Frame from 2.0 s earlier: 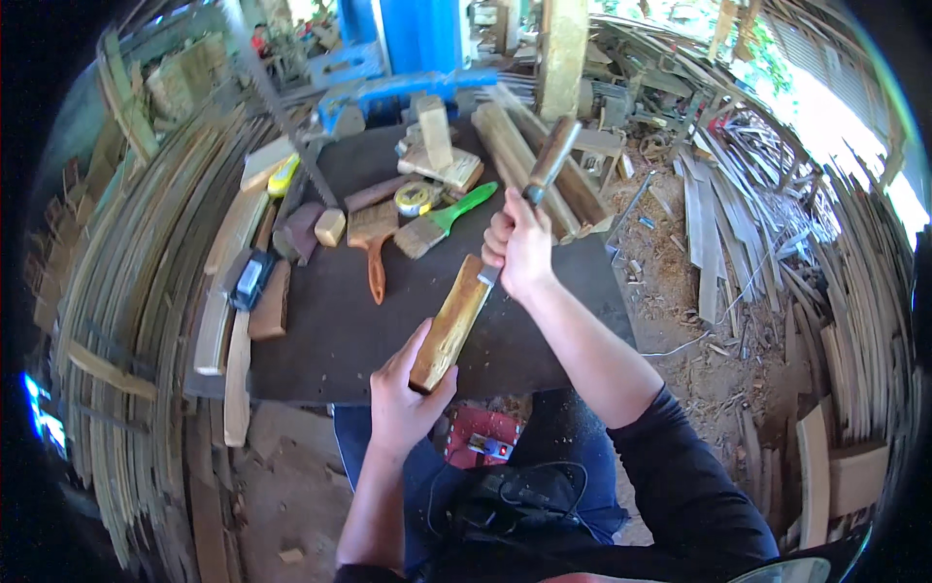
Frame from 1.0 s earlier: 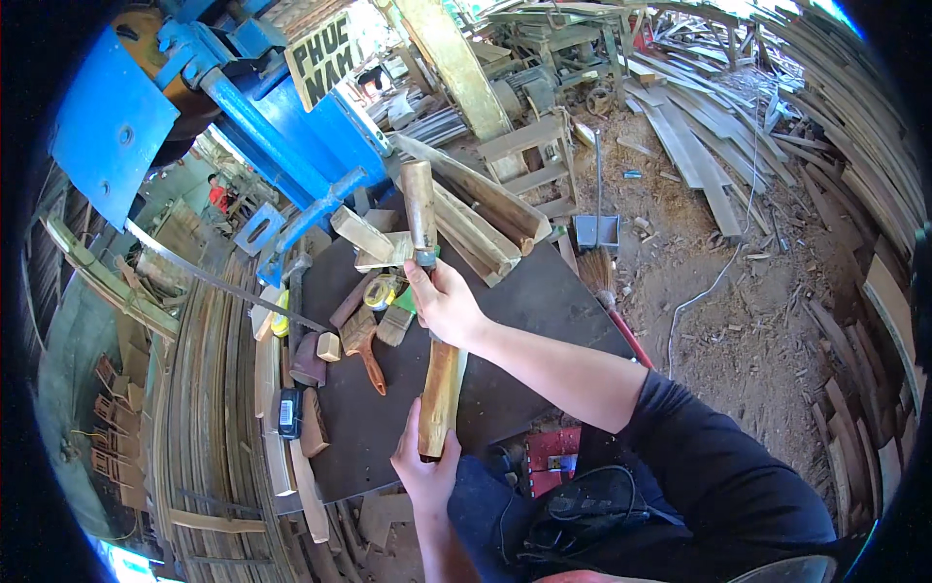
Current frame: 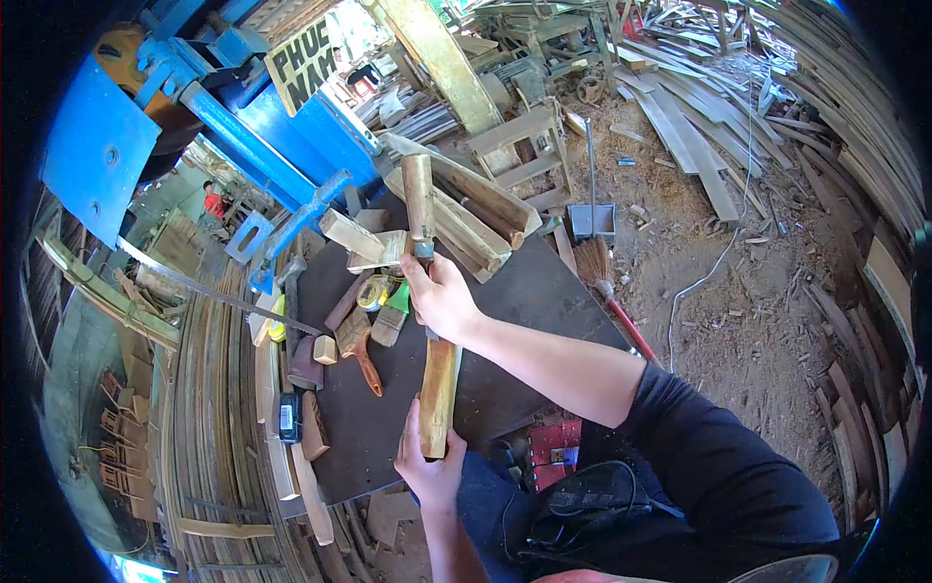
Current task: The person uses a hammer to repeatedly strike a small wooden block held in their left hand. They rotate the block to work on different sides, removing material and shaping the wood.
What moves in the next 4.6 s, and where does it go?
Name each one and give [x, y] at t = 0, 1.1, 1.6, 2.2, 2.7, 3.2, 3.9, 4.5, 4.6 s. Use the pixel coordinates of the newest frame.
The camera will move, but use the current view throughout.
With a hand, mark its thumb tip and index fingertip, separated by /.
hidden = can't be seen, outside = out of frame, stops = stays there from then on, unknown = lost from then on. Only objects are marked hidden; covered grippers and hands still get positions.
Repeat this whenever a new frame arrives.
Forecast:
wooden-handled chisel: [422, 249] [424, 249] [425, 248] [425, 248] [409, 270] [411, 275] [408, 287] [386, 367] [399, 324]
long yellowish wooden block: [438, 391] [438, 393] [439, 392] [439, 392] [440, 399] [450, 396] [456, 399] [443, 364] [451, 413]
left hand: [446, 433]/[415, 401] [446, 434]/[414, 401] [446, 433]/[414, 400] [446, 435]/[413, 400] [452, 431]/[415, 400] [466, 421]/[424, 397] [477, 427]/[435, 420] stops
right hand: [403, 260]/[400, 278] [400, 259]/[406, 276] [401, 262]/[405, 278] [400, 260]/[409, 276] [387, 278]/[405, 298] [387, 284]/[412, 311] [384, 299]/[417, 327] [371, 378]/[393, 394] [377, 342]/[394, 362]

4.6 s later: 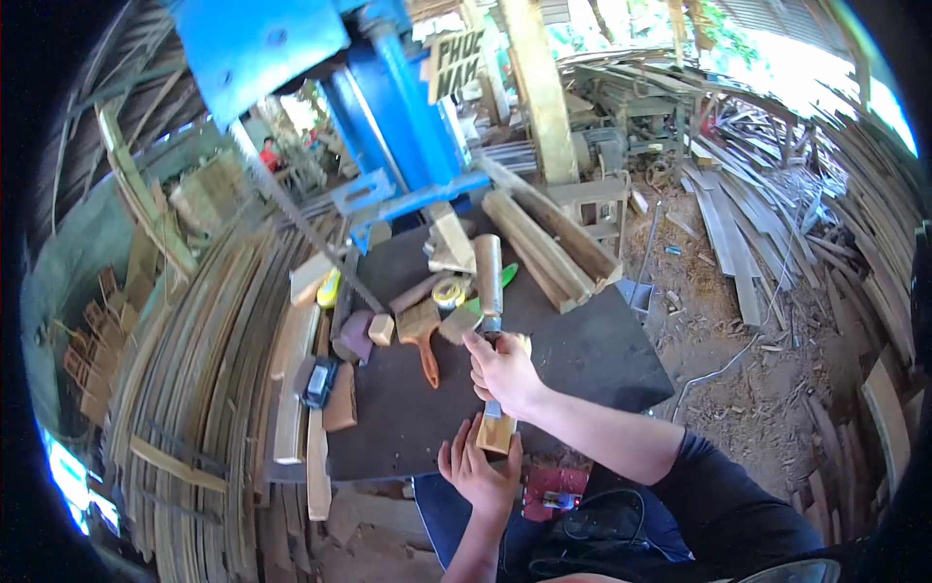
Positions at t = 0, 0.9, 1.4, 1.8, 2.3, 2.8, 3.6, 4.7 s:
wooden-handled chisel: [491, 324] [489, 326] [498, 324] [524, 300] [498, 343] [532, 273] [517, 263] [519, 271]
long yellowish wooden block: [499, 421] [483, 431] [490, 430] [503, 417] [503, 436] [512, 400] stops
left hand: [515, 437]/[478, 427] [500, 444]/[458, 435] [505, 444]/[467, 432] [517, 439]/[479, 426] stops
right hand: [463, 334]/[472, 357] [469, 331]/[461, 357] [480, 318]/[484, 354] [492, 307]/[509, 338] [470, 333]/[498, 368] [507, 267]/[524, 298] [487, 268]/[503, 295] [496, 275]/[500, 301]

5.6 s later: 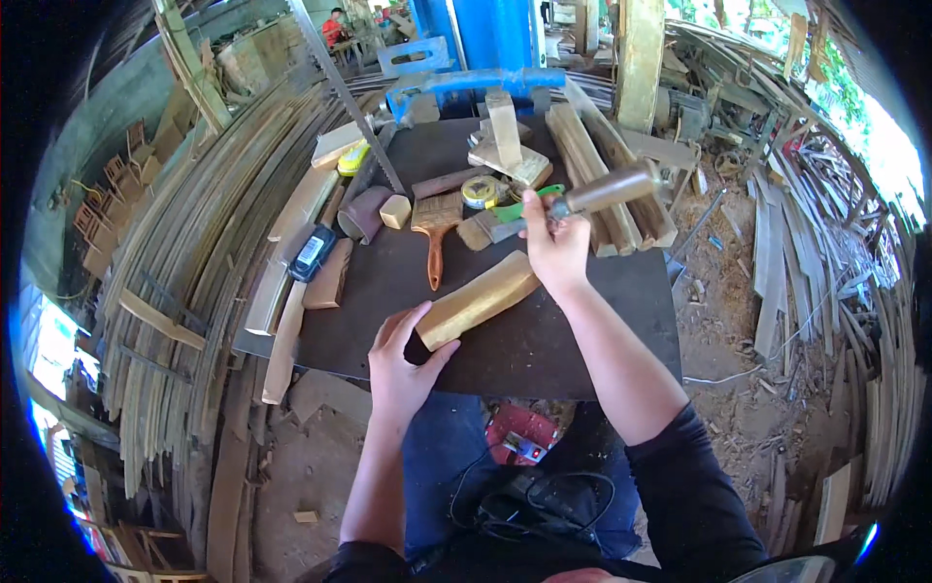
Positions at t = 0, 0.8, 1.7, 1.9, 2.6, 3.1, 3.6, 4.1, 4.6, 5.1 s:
wooden-handled chisel: [561, 207] [556, 192] [563, 193] [520, 217] [539, 199] [573, 191] [572, 183] [571, 187] [528, 195] [532, 188]
left hand: [454, 347]/[427, 305] [450, 342]/[424, 302] [462, 344]/[433, 312] [471, 342]/[440, 312] [459, 344]/[422, 324] [461, 341]/[422, 322] [458, 341]/[419, 323] [456, 341]/[418, 323] [443, 340]/[408, 322] [436, 336]/[404, 321]
right hand: [522, 198]/[526, 215] [526, 195]/[533, 222] [520, 203]/[531, 226] [490, 243]/[503, 249] [505, 224]/[513, 228] [528, 222]/[531, 230] [539, 207]/[542, 220] [535, 204]/[536, 220] [501, 215]/[514, 233] [518, 197]/[520, 217]

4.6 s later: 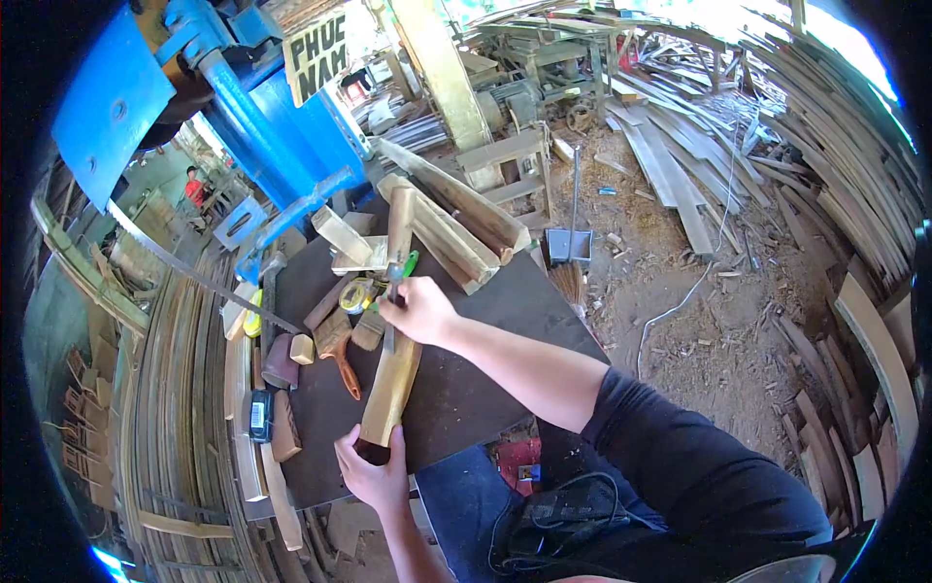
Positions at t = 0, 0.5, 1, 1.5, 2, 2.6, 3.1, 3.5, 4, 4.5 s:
wooden-handled chisel: [395, 273] [395, 265] [414, 256] [399, 265] [396, 264] [400, 262] [419, 253] [423, 255] stops
left hand: [394, 429]/[359, 429] [386, 429]/[355, 430] [388, 426]/[357, 428] [387, 431]/[357, 432] [388, 431]/[357, 426] [393, 429]/[357, 416] [401, 427]/[365, 414] [407, 424]/[370, 409] stops
right hand: [382, 303]/[403, 311] [387, 280]/[400, 295] [388, 276]/[393, 287] [382, 286]/[394, 292] [381, 289]/[391, 292] [382, 289]/[394, 297] [392, 283]/[402, 293] [395, 288]/[410, 298] [406, 287]/[424, 298] [402, 288]/[422, 298]

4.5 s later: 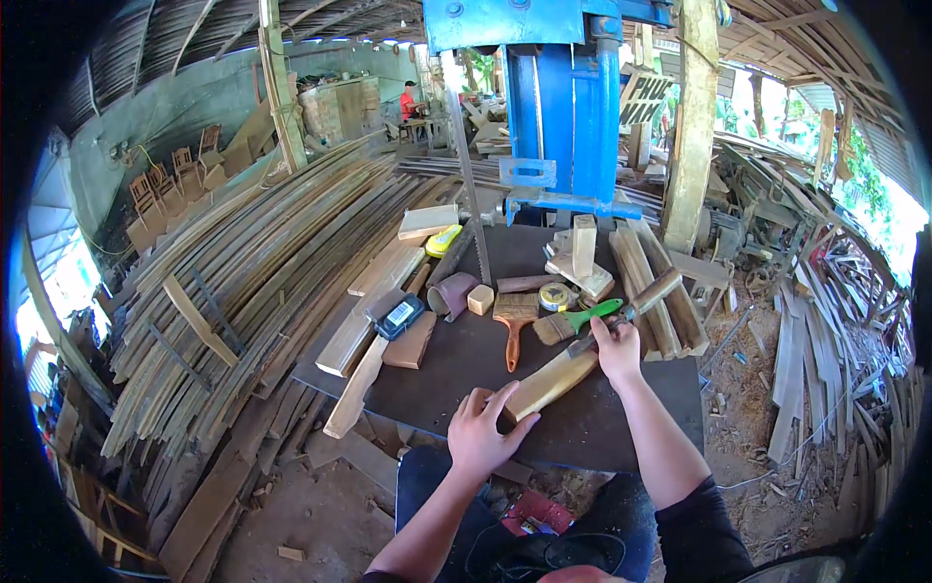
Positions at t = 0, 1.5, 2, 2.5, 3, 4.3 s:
wooden-handled chisel: [628, 312] [630, 315] [630, 312] [629, 314] [625, 313] [652, 305]
left hand: [534, 416]/[515, 385] [536, 417]/[509, 391] [511, 388]/[508, 385] [510, 384]/[499, 384] [514, 390]/[494, 392] [517, 422]/[497, 399]
right hand: [592, 319]/[597, 337] [596, 319]/[597, 335] [596, 318]/[597, 330] [595, 320]/[595, 331] [592, 321]/[594, 335] [619, 314]/[626, 328]

